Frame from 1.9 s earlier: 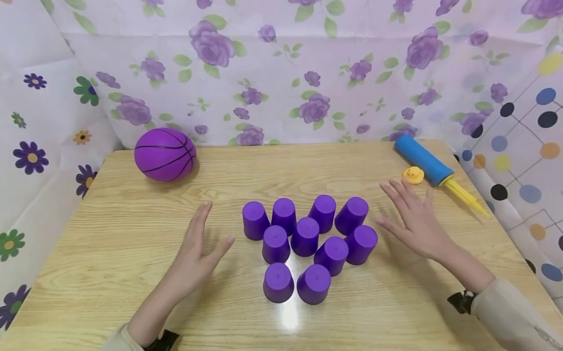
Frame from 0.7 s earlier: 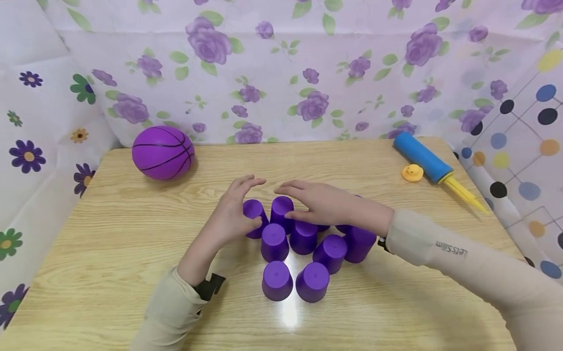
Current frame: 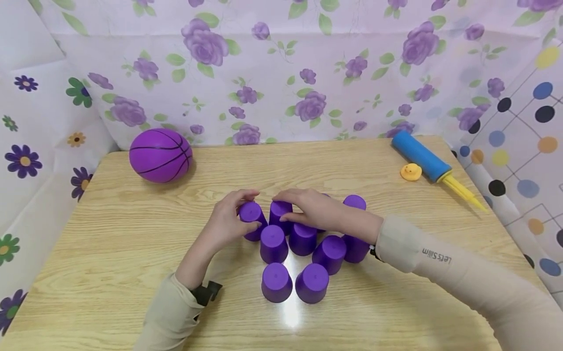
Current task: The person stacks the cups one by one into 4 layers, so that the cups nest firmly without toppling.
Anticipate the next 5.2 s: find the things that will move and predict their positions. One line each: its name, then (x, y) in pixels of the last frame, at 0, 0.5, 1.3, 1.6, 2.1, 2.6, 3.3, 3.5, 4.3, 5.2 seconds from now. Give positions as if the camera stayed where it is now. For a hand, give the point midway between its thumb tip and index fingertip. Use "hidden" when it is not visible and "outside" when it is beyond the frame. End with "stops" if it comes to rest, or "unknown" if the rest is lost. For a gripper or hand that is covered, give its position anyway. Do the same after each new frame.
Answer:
purple plastic cup: (252, 219) (252, 218) (259, 182) (264, 181) stops
purple plastic cup: (281, 214) (280, 215) (281, 216) (282, 216) (282, 215) (281, 216) (284, 210) (287, 200) (298, 180) (290, 182)
left hand: (257, 208) (255, 210) (260, 172) (264, 171) (265, 172) (257, 187) (275, 233) (277, 234) stops
right hand: (274, 208) (274, 207) (274, 208) (274, 208) (275, 208) (274, 208) (279, 200) (286, 190) (298, 172) (286, 174)

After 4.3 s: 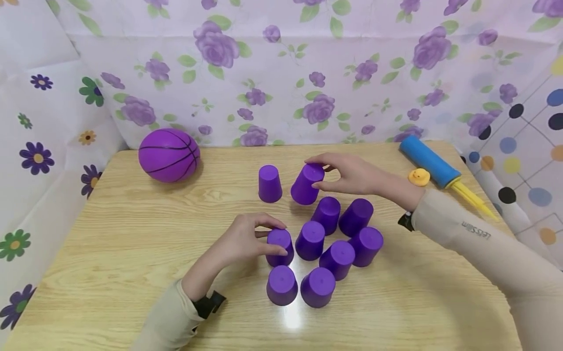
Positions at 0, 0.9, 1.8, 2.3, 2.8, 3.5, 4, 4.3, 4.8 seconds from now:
purple plastic cup: (307, 183) (298, 185) (293, 184) (297, 187) stops
purple plastic cup: (280, 248) (280, 248) (279, 249) (280, 249) (269, 215) (308, 173) (330, 170) (325, 177) (323, 184)
purple plastic cup: (355, 216) (355, 216) (355, 216) (355, 216) (355, 216) (365, 218) (369, 219) stops
left hand: (283, 240) (283, 240) (282, 241) (282, 242) (268, 206) (307, 164) (332, 161) (330, 169) (330, 178)
right hand: (307, 174) (294, 176) (294, 173) (325, 186) (351, 203) (356, 213) (361, 216) stops

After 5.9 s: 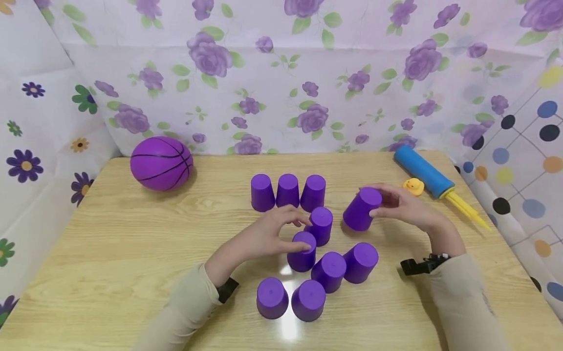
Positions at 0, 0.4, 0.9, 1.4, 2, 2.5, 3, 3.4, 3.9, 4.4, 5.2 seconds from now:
purple plastic cup: (362, 209) (353, 182) (337, 189) (338, 194) stops
purple plastic cup: (302, 251) (302, 251) (301, 252) (301, 252) (301, 253) (298, 252) (263, 200) (259, 169) (273, 168) stops
left hand: (306, 234) (307, 243) (304, 247) (304, 247) (302, 246) (299, 246) (267, 192) (256, 161) (269, 161) stops
right hand: (360, 202) (350, 176) (334, 180) (334, 188) (334, 190) (358, 177) (353, 201) (360, 213) (356, 233) (354, 234) (352, 248)

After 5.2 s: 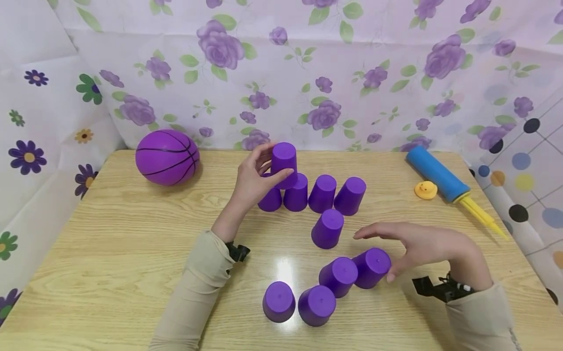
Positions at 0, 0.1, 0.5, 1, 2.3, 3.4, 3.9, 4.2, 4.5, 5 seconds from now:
purple plastic cup: (283, 165) (284, 165) (287, 165) (297, 177) stops
purple plastic cup: (371, 268) (371, 268) (371, 268) (373, 254) (328, 169) (325, 178) (337, 188) stops
purple plastic cup: (279, 301) (279, 301) (279, 301) (279, 301) (279, 301) (281, 302) (280, 301) (277, 299) (277, 276) (279, 235)
left hand: (281, 158) (281, 158) (282, 160) (267, 168) (278, 303) (279, 298) (278, 297) (278, 291) (276, 265) (272, 227)
right hand: (366, 254) (365, 257) (363, 263) (369, 246) (324, 159) (308, 157) (321, 156) (341, 161) (352, 179) (341, 203)

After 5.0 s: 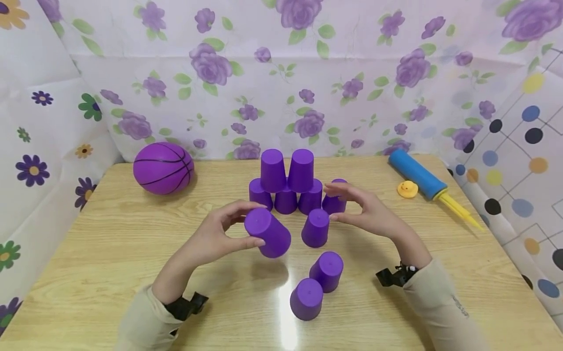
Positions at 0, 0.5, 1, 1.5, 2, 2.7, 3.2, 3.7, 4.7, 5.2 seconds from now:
purple plastic cup: (267, 232) (293, 196) (321, 178) (334, 166) (337, 163) (328, 171) stops
purple plastic cup: (316, 227) (316, 227) (314, 228) (314, 230) (316, 231) (316, 231) (316, 231) (316, 232) (325, 219) (341, 195)
left hand: (261, 224) (287, 190) (320, 171) (331, 161) (339, 154) (332, 161) (331, 162) (327, 165) (316, 280) (313, 295)
right hand: (325, 202) (314, 217) (311, 219) (309, 223) stops

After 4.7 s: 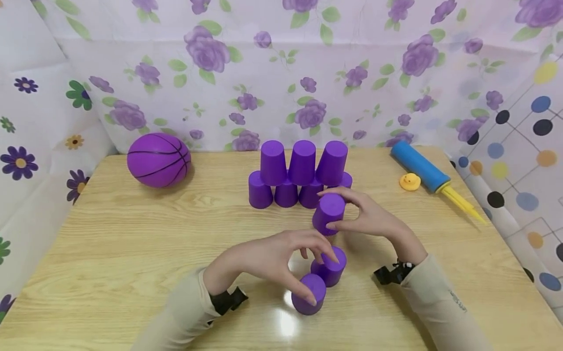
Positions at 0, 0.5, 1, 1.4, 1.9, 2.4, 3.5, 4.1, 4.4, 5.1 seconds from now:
purple plastic cup: (328, 214) (345, 190) (347, 152) (338, 127) (323, 127) stops
purple plastic cup: (309, 293) (311, 293) (310, 293) (309, 293) (309, 293) (309, 294) (292, 255) (291, 226) (283, 201) (267, 165)
left hand: (320, 277) (316, 293) (310, 291) (309, 291) (309, 291) (309, 292) (294, 251) (290, 217) (280, 191) (259, 157)
right hand: (322, 210) (339, 183) (339, 141) (331, 116) (316, 116) (315, 119) (365, 163) (335, 237) (330, 260) (326, 269)

